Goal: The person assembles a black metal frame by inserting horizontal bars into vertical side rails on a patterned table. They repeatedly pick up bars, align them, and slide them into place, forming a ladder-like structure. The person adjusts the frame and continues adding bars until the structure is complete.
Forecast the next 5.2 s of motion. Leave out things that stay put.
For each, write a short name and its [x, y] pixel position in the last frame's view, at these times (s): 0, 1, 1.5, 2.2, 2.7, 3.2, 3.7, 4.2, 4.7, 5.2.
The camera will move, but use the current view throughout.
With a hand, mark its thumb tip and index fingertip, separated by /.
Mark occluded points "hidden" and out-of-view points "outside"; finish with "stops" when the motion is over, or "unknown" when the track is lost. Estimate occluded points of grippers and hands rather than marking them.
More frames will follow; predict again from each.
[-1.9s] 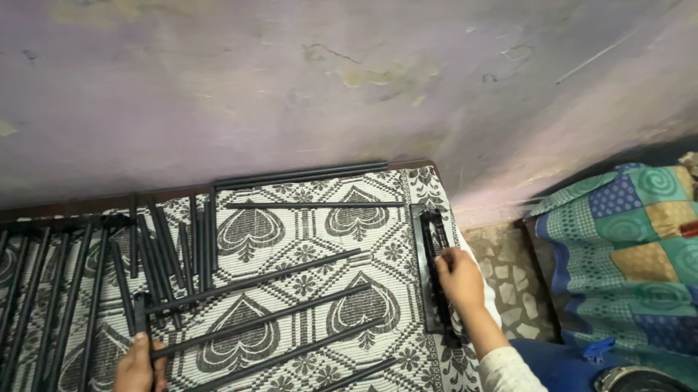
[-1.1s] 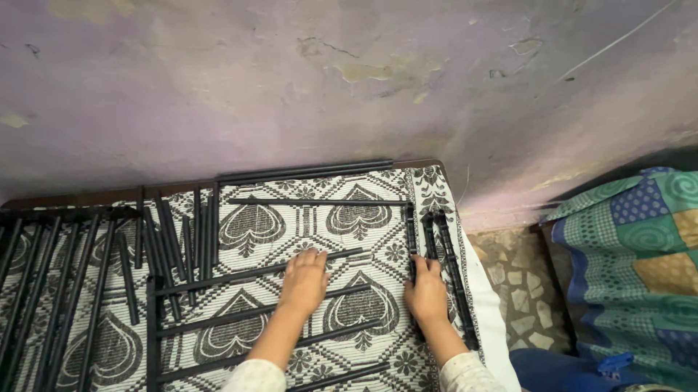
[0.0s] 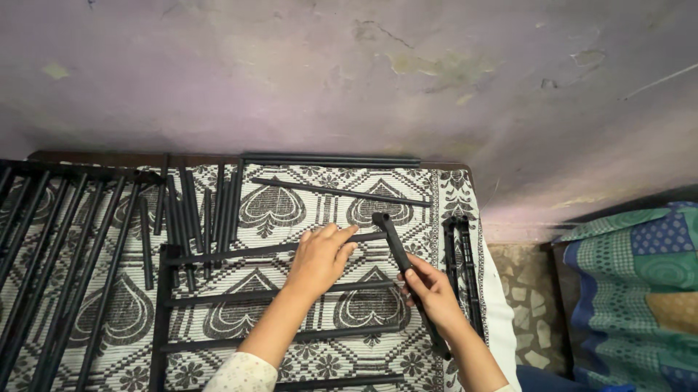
black ladder-like rack frame: [273, 318] [259, 316] [267, 306] [275, 304] [276, 306] [278, 308] [279, 307] [275, 305] stops
black plastic side rail: [410, 281] [403, 290] [404, 270] [394, 270] [392, 272] [391, 273] [391, 275] [386, 274] stops
left hand: [354, 246]/[355, 229] [357, 240]/[354, 226] [353, 233]/[351, 226] [344, 238]/[350, 221] [354, 266]/[357, 258] [352, 267]/[358, 256] [352, 267]/[358, 258] [359, 281]/[359, 260] [347, 308]/[355, 296] [345, 304]/[358, 291]
right hand: [408, 272]/[402, 256] [398, 273]/[394, 262] [397, 264]/[402, 235] [388, 254]/[385, 234] [389, 256]/[382, 248] [385, 257]/[381, 247] [386, 260]/[382, 248] [387, 265]/[387, 252] [390, 296]/[386, 277] [390, 292]/[385, 277]

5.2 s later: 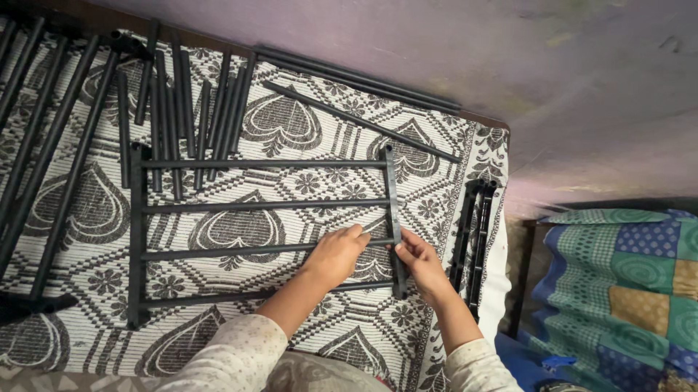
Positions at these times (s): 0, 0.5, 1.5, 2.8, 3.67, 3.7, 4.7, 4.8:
black ladder-like rack frame: [265, 228] [271, 220] [277, 203] [270, 200] [286, 195] [288, 194] [334, 187] [335, 187]
black plastic side rail: [394, 221] [401, 208] [408, 189] [399, 183] [420, 189] [424, 190] [509, 213] [513, 213]
left hand: [349, 250]/[366, 239] [358, 240]/[374, 227] [388, 272]/[390, 244] [377, 259]/[385, 241] [134, 192]/[133, 181] [133, 191]/[132, 178] [120, 132]/[135, 85] [122, 130]/[134, 81]
right hand: [397, 247]/[393, 229] [407, 233]/[404, 216] [416, 216]/[405, 220] [408, 226]/[405, 207] [425, 189]/[422, 178] [431, 189]/[429, 179] [532, 194]/[525, 155] [538, 199]/[530, 160]

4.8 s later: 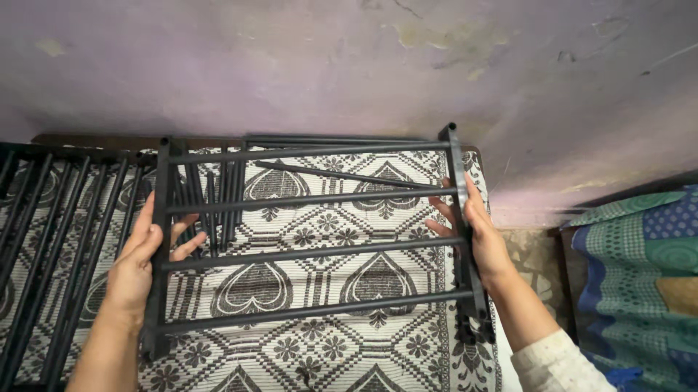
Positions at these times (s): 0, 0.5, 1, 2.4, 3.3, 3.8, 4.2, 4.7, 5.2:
black ladder-like rack frame: [312, 230] [339, 245] [346, 252] [306, 251] [323, 250] [318, 220] [201, 220] outside [53, 273]
black plastic side rail: [462, 218] [481, 228] [482, 234] [469, 238] [467, 237] [454, 201] [335, 146] [63, 127] [87, 131]
bunch of short black rods: [205, 198] [205, 198] [205, 198] [205, 198] [205, 198] [205, 198] [205, 198] [205, 198] [183, 204]
left hand: [156, 224]/[160, 190] [147, 195]/[194, 215] [173, 193]/[227, 216] [167, 213]/[204, 216] [185, 236]/[216, 234] [153, 245]/[182, 238] [54, 304]/[60, 309] outside outside
right hand: [471, 201]/[465, 173] [488, 180]/[452, 186] [483, 175]/[448, 201] [473, 196]/[430, 201] [473, 223]/[423, 224] [466, 202]/[427, 210] [337, 180]/[345, 164] [156, 147]/[153, 143] [111, 227]/[112, 195]

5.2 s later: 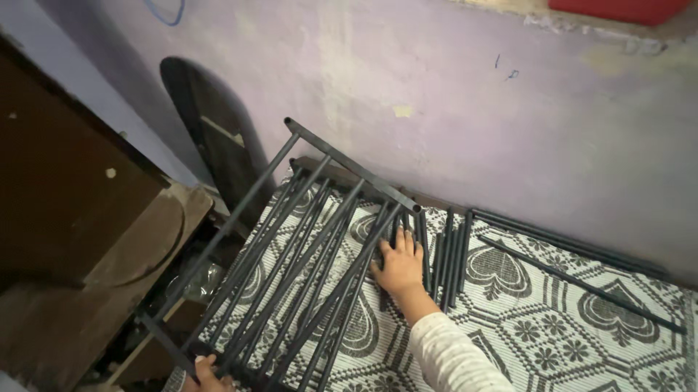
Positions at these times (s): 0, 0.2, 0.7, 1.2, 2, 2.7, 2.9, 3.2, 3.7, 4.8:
black ladder-like rack frame: [284, 272] [280, 270] [280, 281] [289, 279] [301, 278] [302, 282] stops
black plastic side rail: [351, 166] [346, 167] [353, 183] stops
bunch of short black rods: [425, 259] [428, 261] [440, 262] [433, 273] stops
left hand: [200, 350]/[209, 353] [197, 347]/[210, 349] [208, 347]/[215, 351] [240, 360]/[222, 359] [249, 369]/[242, 371] [256, 383]/[242, 374] [255, 380]/[241, 379] [255, 379]/[238, 372] [253, 378]/[240, 373] [259, 384]/[244, 375]
right hand: [374, 262]/[382, 233] [390, 257]/[393, 243] [411, 250]/[423, 226] [387, 206]/[391, 193] [388, 209]/[392, 189] [390, 204]/[390, 185] [390, 205]/[389, 187] [388, 206]/[388, 186] [386, 206]/[387, 189] [382, 205]/[380, 188]

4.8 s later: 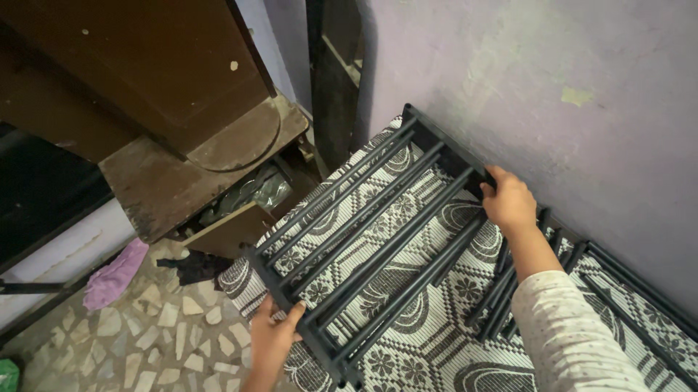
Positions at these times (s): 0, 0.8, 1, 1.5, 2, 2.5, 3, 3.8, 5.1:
black ladder-like rack frame: [371, 234] [371, 233] [372, 237] [368, 233] [371, 234] [378, 232] [384, 233] [391, 219] [391, 219]
black plastic side rail: [454, 148] [449, 156] [453, 162] [453, 164] [450, 163] [457, 158] [459, 157] [475, 153] [475, 153]
left hand: [302, 305]/[289, 290] [295, 299]/[269, 284] [296, 299]/[260, 279] [295, 298]/[268, 273] [304, 302]/[277, 278] [266, 245]/[259, 239] [257, 244]/[261, 246] [272, 228]/[237, 211] outside
right hand: [484, 187]/[490, 167] [479, 194]/[497, 163] [479, 204]/[494, 179] [392, 337]/[395, 313] [375, 347]/[370, 326] [360, 379]/[358, 351] [360, 379]/[356, 354] [376, 384]/[374, 345] outside

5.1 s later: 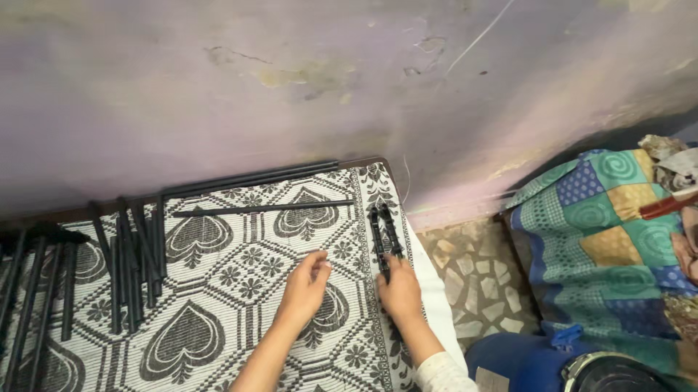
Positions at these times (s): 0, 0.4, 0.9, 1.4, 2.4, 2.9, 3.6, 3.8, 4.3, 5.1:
black plastic side rail: [381, 256] [374, 269] [240, 304] [146, 296] [146, 295] [129, 314] [130, 319] [126, 318] [148, 312] [176, 274]
long black rod: [264, 208] [264, 208] [264, 208] [273, 211] [271, 231] [278, 257] [295, 258] [296, 258] [294, 256] [309, 246]
left hand: [328, 265]/[325, 254] [311, 279]/[307, 267] [243, 314]/[244, 298] [146, 301]/[136, 285] [137, 283]/[154, 272] [121, 295]/[133, 273] [130, 306]/[134, 280] [127, 305]/[129, 276] [143, 298]/[151, 280] [169, 284]/[174, 272]
right hand: [379, 275]/[387, 254] [375, 284]/[383, 272] [245, 316]/[238, 302] [241, 224]/[243, 202] [232, 241]/[211, 228] [215, 274]/[200, 256] [219, 281]/[209, 267] [218, 280]/[205, 265] [209, 276]/[215, 267] [250, 190]/[245, 175]

